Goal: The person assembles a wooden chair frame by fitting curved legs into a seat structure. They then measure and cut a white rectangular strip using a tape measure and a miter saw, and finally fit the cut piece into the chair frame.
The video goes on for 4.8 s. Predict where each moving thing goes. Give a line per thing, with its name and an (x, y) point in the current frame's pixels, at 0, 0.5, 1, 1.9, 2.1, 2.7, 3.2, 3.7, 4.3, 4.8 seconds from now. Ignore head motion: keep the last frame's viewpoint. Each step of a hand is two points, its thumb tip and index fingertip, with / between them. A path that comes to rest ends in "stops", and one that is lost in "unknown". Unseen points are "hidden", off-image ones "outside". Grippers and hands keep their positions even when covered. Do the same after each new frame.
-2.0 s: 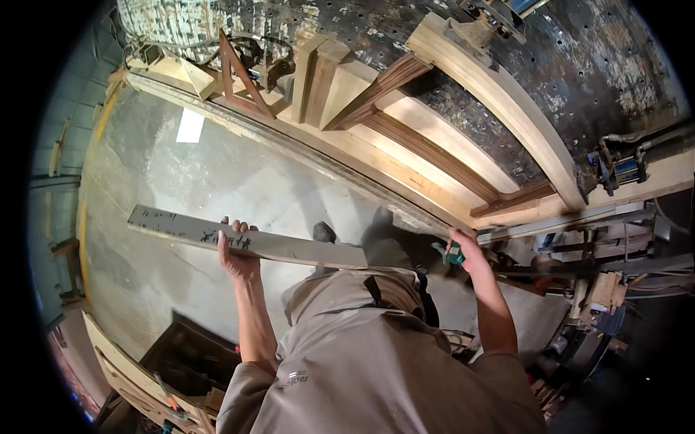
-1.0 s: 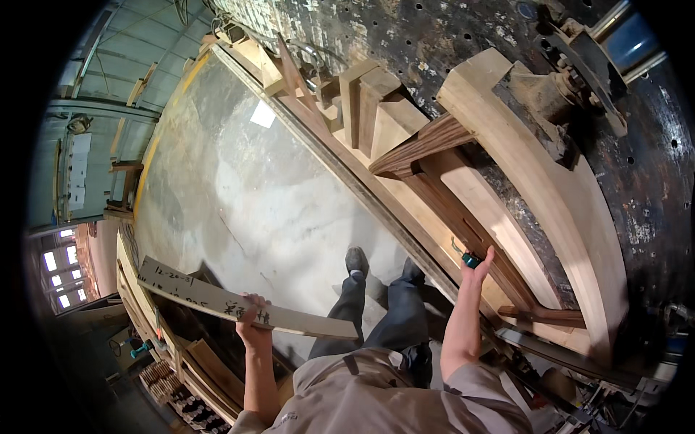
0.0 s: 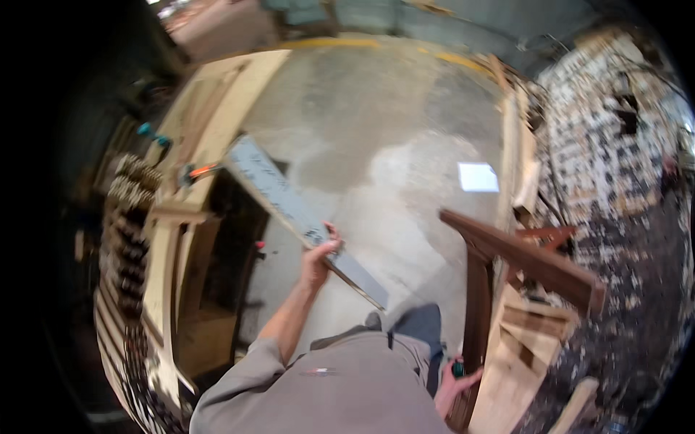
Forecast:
white strip with handwriting: (306, 225) (282, 106) (286, 49) (277, 7) (272, 11) (254, 10) (251, 22) (254, 28) (244, 24) (214, 22)
green tape measure: (458, 369) (471, 215) (442, 92) (376, 19) (361, 15) (316, 19) (305, 30) (305, 35) (300, 34) (284, 30)
dark wooden chair frame: (476, 325) (463, 157) (427, 63) (363, 11) (349, 9) (307, 16) (298, 29) stops
left hand: (332, 245)/(328, 226) (294, 105)/(292, 100) (287, 50)/(285, 48) (271, 8)/(269, 11) (266, 14)/(264, 16) (251, 14)/(250, 17) (252, 25)/(251, 29) (252, 31)/(252, 36) (243, 29)/(242, 33) (217, 24)/(215, 27)
right hand: (486, 366)/(474, 355) (496, 201)/(482, 198) (459, 78)/(450, 84) (381, 10)/(378, 16) (366, 7)/(363, 13) (319, 13)/(317, 17) (307, 26)/(305, 29) (307, 30)/(306, 33) (299, 32)/(299, 34) (281, 32)/(281, 33)

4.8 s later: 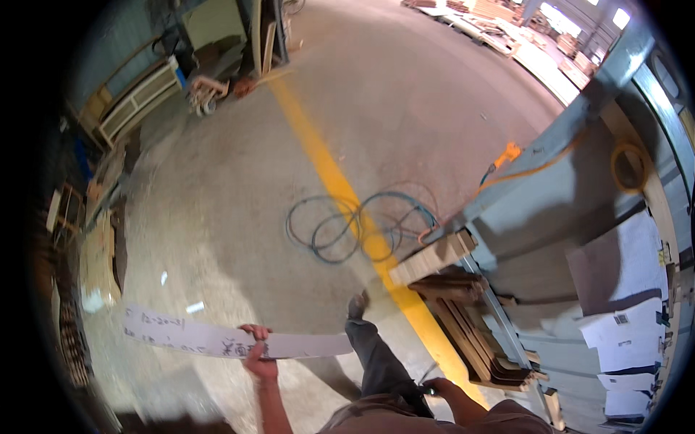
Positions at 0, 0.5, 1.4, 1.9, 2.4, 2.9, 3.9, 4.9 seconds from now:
white strip with handwriting: (241, 344) (244, 149) (451, 60) (549, 128) (575, 173) (581, 167) stops
green tape measure: (428, 390) (401, 229) (475, 173) (505, 148) (524, 178) (535, 181) (540, 180) (525, 192)
plain white strip: hidden hidden hidden hidden hidden hidden (551, 268) (547, 214)
left hand: (257, 347)/(246, 325) (217, 145)/(217, 135) (447, 63)/(451, 70) (548, 132)/(551, 136) (575, 185)/(581, 185) (540, 189)/(544, 202) (541, 238)/(539, 241) (542, 182)/(540, 189)
right hand: (423, 380)/(421, 383) (395, 235)/(397, 230) (453, 71)/(458, 72) (513, 153)/(509, 153) (529, 188)/(528, 188) (542, 194)/(541, 195) (549, 194)/(548, 194) (533, 206)/(532, 206)

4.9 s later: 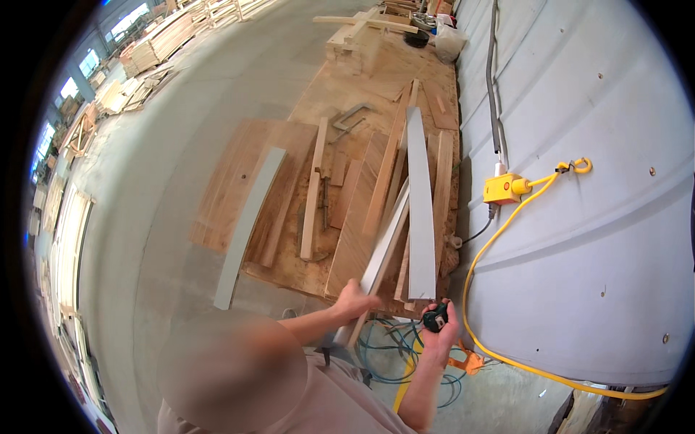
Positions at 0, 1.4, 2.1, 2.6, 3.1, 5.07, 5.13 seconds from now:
green tape measure: (435, 319) (229, 332) (214, 314) (212, 311) (210, 307) (190, 272) (198, 276)
curved white strip: (420, 201) (394, 218) stops
plain white strip: (379, 260) (253, 224) (245, 242) (247, 237) (249, 235) (183, 197) (188, 194)
left hand: (376, 300)/(360, 290) (247, 179)/(248, 161) (281, 148)/(290, 140) (288, 140)/(294, 134) (288, 140)/(295, 134) (177, 178)/(183, 182) (184, 175)/(190, 178)
right hand: (451, 302)/(444, 302) (227, 318)/(231, 316) (211, 304)/(226, 316) (208, 302)/(215, 310) (211, 303)/(219, 315) (182, 267)/(202, 254) (188, 272)/(212, 262)

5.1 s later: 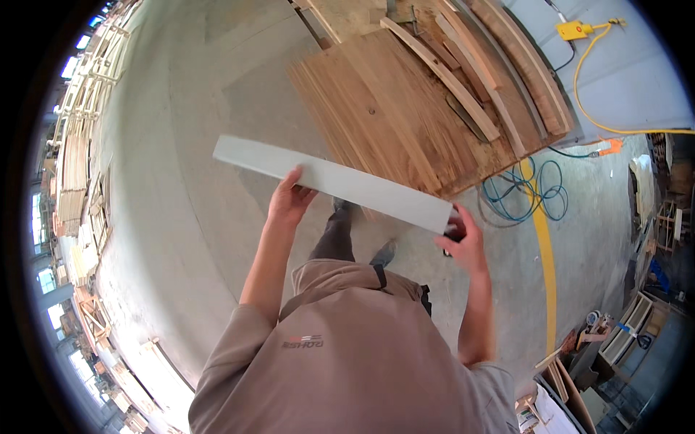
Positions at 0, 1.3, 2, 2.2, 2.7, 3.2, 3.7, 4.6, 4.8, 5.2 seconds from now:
green tape measure: (454, 230) (421, 204) (455, 244) (455, 238) (456, 232) (456, 232) (443, 239) (418, 252) stops
plain white strip: (331, 180) (362, 139) (362, 139) (362, 139) (362, 139) (362, 139) (362, 139) (362, 139) (367, 149) (372, 153)
left hand: (298, 169)/(303, 167) (414, 192)/(411, 196) (390, 31)/(389, 29) (387, 33)/(386, 32) (384, 32)/(385, 34) (383, 34)/(380, 34) (388, 34)/(384, 34) (364, 161)/(385, 156) (358, 157)/(382, 149) (354, 153)/(382, 145)
right hand: (436, 240)/(452, 204) (408, 212)/(431, 178) (451, 242)/(454, 244) (450, 235)/(455, 236) (450, 229)/(454, 231) (451, 234)/(453, 222) (451, 233)/(451, 223) (417, 250)/(422, 245) (417, 250)/(420, 250) (417, 251)/(421, 255)

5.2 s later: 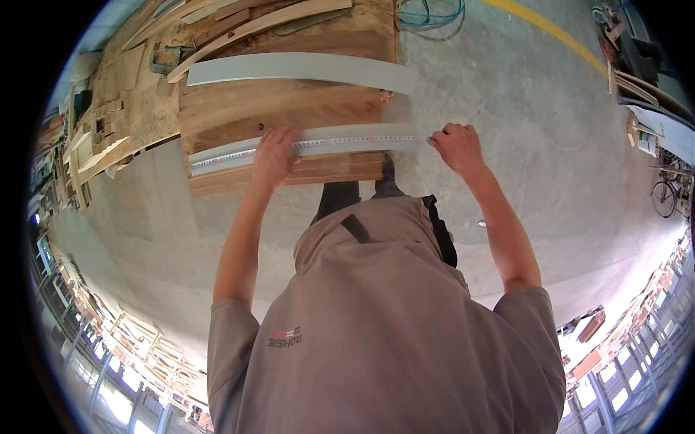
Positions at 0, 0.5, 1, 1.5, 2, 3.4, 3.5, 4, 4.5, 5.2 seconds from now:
green tape measure: (437, 139) (438, 136) (437, 134) (395, 157) hidden (99, 243) (95, 245) (79, 229) (64, 212) (58, 183)
plain white strip: (304, 142) (305, 143) (304, 141) (277, 227) (243, 295) (118, 289) (109, 286) (88, 269) (68, 241) (50, 195)
left hand: (296, 160)/(299, 129) (295, 159)/(297, 128) (297, 155)/(299, 127) (285, 235)/(279, 205) (257, 296)/(239, 284) (121, 287)/(116, 285) (113, 284)/(107, 281) (90, 268)/(85, 265) (70, 241)/(66, 238) (52, 198)/(49, 193)
right hand: (432, 144)/(439, 142) (433, 142)/(439, 139) (434, 138)/(440, 137) (398, 165)/(395, 157) (266, 220)/(263, 215) (100, 241)/(103, 239) (95, 242)/(98, 241) (79, 223)/(81, 224) (65, 211)/(67, 207) (60, 183)/(59, 178)

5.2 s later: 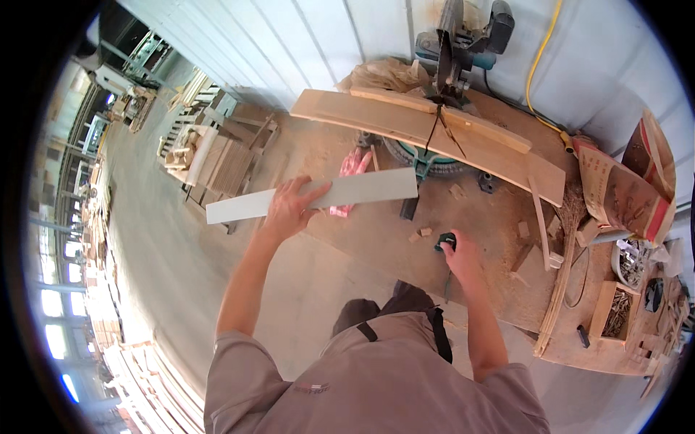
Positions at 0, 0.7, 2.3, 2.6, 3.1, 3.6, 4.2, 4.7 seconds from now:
plain white strip: (309, 195) (315, 126) (353, 105) (351, 105) (361, 106) (360, 99) (355, 97) (354, 99)
thin flat wooden board: (353, 110) (378, 133) (491, 235) stops
left hand: (312, 213)/(325, 186) (301, 141)/(311, 119) (359, 117)/(352, 95) (359, 117)/(352, 95) (359, 117)/(351, 95) (356, 110)/(348, 88) (357, 108)/(350, 87) (360, 111)/(354, 89)
right hand: (441, 244)/(452, 229) (398, 167)/(420, 145) (491, 84)/(501, 79) (483, 110)/(493, 102) (470, 106)/(477, 106) (471, 86)/(467, 100) (486, 77)/(476, 105) unknown

